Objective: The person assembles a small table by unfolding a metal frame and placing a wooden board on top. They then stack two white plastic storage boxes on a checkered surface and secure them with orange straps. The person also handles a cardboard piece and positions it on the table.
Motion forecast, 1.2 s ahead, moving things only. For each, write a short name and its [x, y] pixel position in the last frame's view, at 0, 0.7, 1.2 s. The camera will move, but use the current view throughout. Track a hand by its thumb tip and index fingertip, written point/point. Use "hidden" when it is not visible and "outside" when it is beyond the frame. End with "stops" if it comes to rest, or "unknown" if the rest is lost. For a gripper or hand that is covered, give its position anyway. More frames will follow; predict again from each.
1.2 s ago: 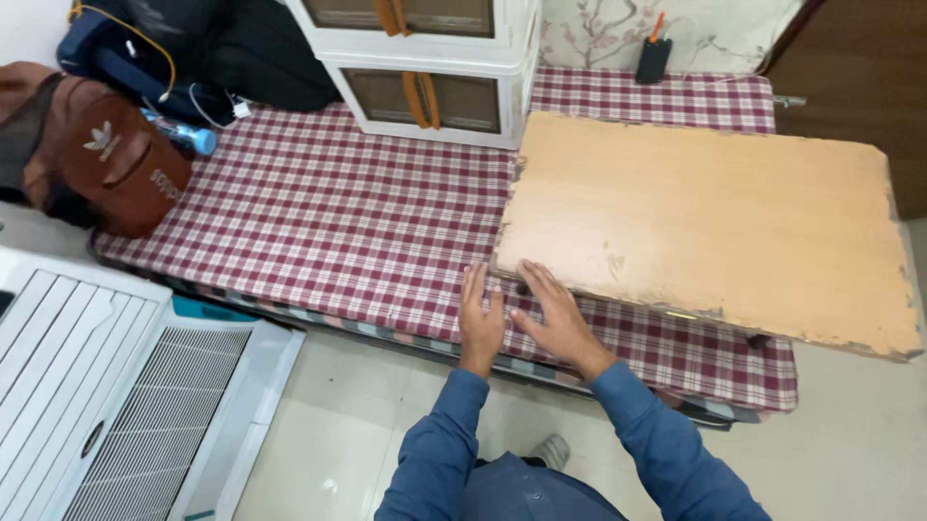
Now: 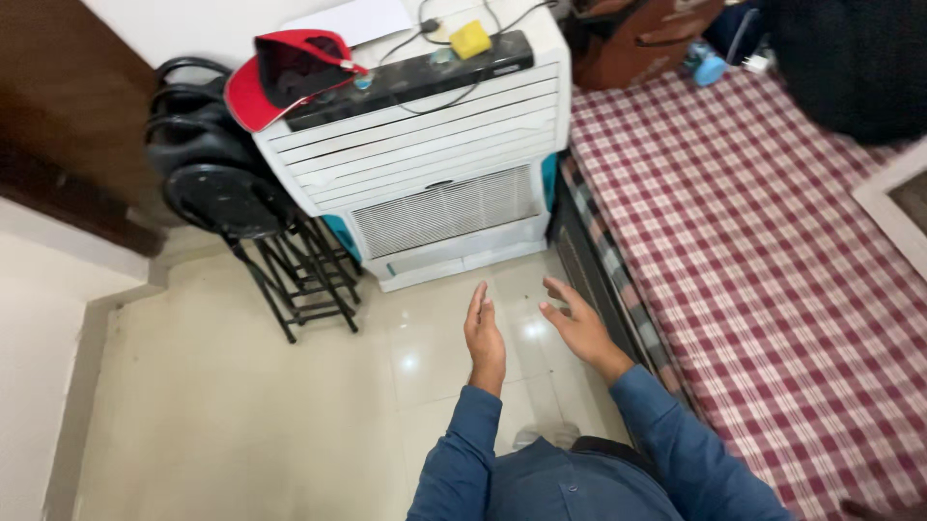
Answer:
left hand: [488, 300]/[485, 283] [394, 308]/[386, 295] [274, 329]/[271, 315]
right hand: [544, 306]/[547, 279] [448, 279]/[439, 267] [344, 299]/[339, 281]

